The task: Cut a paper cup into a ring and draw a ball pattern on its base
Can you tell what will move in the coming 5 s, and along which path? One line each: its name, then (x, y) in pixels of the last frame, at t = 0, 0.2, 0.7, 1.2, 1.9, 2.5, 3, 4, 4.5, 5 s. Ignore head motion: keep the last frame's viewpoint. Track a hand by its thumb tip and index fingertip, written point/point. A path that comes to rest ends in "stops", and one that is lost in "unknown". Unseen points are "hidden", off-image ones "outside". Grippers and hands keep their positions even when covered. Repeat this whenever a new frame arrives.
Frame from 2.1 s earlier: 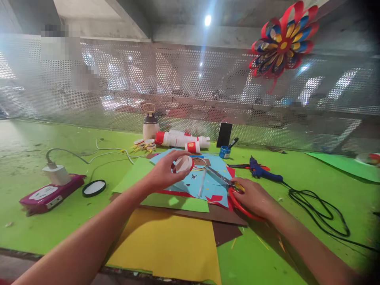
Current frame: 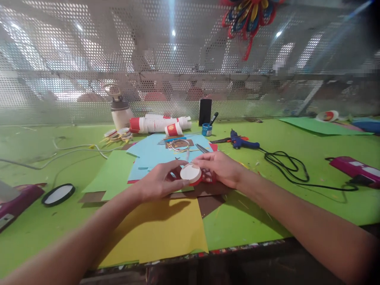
red and white cut paper cup base: (191, 174) (188, 173) (182, 159) (173, 150) (167, 145) (158, 133) (165, 140) (169, 144) stops
large orange-handled scissors: (205, 152) (205, 152) (220, 163) (219, 161) (229, 149) (206, 146) (205, 159) (205, 161) (208, 162) (210, 163)
left hand: (190, 181)/(193, 170) (192, 182)/(191, 167) (186, 165)/(184, 149) (169, 149)/(172, 140) (164, 143)/(162, 136) (162, 140)/(155, 127) (173, 152)/(159, 130) (176, 159)/(162, 131) (174, 159)/(159, 131) (168, 158)/(155, 131)
right hand: (191, 162)/(193, 167) (187, 162)/(190, 164) (215, 156)/(215, 155) (228, 172)/(218, 159) (228, 159)/(222, 145) (191, 155)/(197, 154) (190, 169)/(193, 164) (191, 179)/(195, 168) (193, 183)/(195, 162) (195, 179)/(196, 161)

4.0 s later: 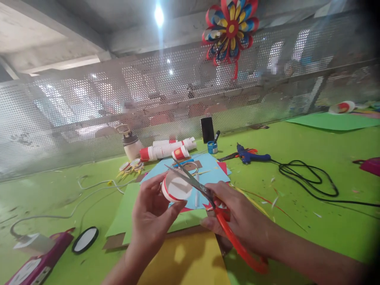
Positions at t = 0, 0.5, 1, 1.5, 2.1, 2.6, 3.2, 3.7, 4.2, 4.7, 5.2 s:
red and white cut paper cup base: (176, 187) (176, 189) (174, 188) (176, 190) (178, 194) (176, 192) (177, 192) (180, 196) (182, 198) (180, 198) (181, 195)
left hand: (184, 201)/(168, 177) (183, 202)/(165, 178) (177, 203)/(162, 176) (178, 206)/(167, 177) (178, 210)/(171, 179) (173, 209)/(173, 178) (171, 204)/(177, 179) (172, 206)/(173, 183) (170, 203)/(178, 184) (168, 202)/(179, 185) (169, 197)/(177, 185)
right hand: (202, 217)/(205, 202) (205, 221)/(204, 194) (207, 217)/(205, 194) (206, 216)/(204, 191) (207, 218)/(203, 188) (206, 218)/(204, 189) (208, 218)/(204, 191) (207, 218)/(203, 190) (206, 220)/(202, 188) (207, 221)/(203, 191) (205, 221)/(203, 198)

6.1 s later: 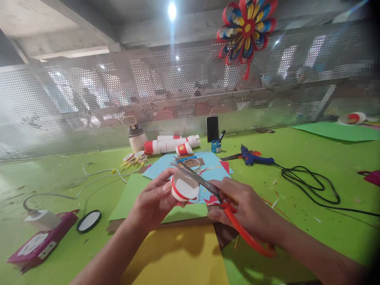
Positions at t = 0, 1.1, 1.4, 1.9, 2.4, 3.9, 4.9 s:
red and white cut paper cup base: (185, 188) (186, 192) (183, 191) (186, 178) stops
left hand: (171, 185)/(182, 175) (175, 183)/(188, 187) (173, 181)/(188, 187) (182, 187)/(184, 167) (183, 189)/(186, 169) (175, 180)/(187, 172) (175, 173)/(185, 170)
right hand: (208, 212)/(207, 189) (207, 215)/(204, 185) (209, 214)/(206, 189) (210, 204)/(208, 188) (209, 207)/(208, 187) stops

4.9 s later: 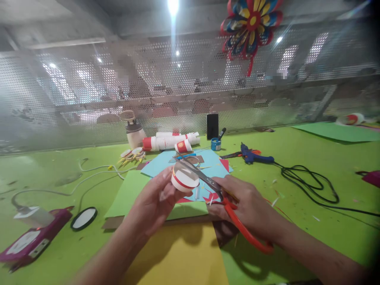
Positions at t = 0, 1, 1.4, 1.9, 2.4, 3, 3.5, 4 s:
red and white cut paper cup base: (185, 177) (182, 177) (184, 180) (182, 176) (185, 180) (186, 186) (183, 182) (188, 179)
left hand: (175, 170)/(185, 167) (175, 173)/(189, 167) (176, 175)/(191, 171) (173, 168)/(185, 166) (176, 173)/(187, 169) (178, 177)/(188, 181) (175, 170)/(187, 174) (182, 181)/(191, 170)

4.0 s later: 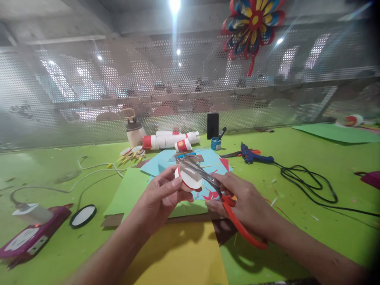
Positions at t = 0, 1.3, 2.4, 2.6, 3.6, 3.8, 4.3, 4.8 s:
red and white cut paper cup base: (189, 177) (189, 182) (183, 181) (182, 180) (176, 178) (175, 177) (179, 175) (190, 186)
large orange-handled scissors: (221, 192) (221, 196) (222, 197) (222, 197) (223, 198) (224, 193) (226, 178) (229, 176)
left hand: (183, 179)/(192, 168) (180, 178)/(194, 180) (172, 171)/(189, 180) (173, 171)/(188, 181) (170, 166)/(184, 180) (167, 165)/(183, 178) (170, 168)/(186, 169) (184, 174)/(197, 180)
right hand: (208, 201)/(209, 179) (210, 205)/(209, 183) (210, 207)/(214, 196) (210, 206)/(214, 196) (212, 206)/(212, 193) (212, 199)/(212, 190) (217, 182)/(220, 177) (217, 184)/(216, 177)

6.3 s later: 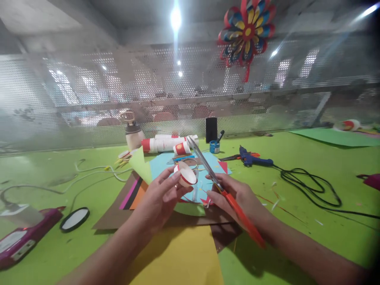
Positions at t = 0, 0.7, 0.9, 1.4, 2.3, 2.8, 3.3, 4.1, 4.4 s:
red and white cut paper cup base: (186, 175) (176, 167) (174, 167) (184, 176) (189, 182) (190, 186) (186, 184) (185, 181) (183, 180)
left hand: (182, 172)/(185, 167) (178, 170)/(172, 161) (183, 172)/(170, 156) (192, 186)/(180, 167) (180, 176)/(189, 172) (180, 180)/(191, 176) (178, 177)/(189, 170) (173, 176)/(185, 170) (172, 172)/(190, 170)
right hand: (208, 192)/(206, 184) (208, 190)/(204, 188) (208, 190)/(203, 189) (209, 190)/(203, 185) (209, 199)/(208, 183) stops

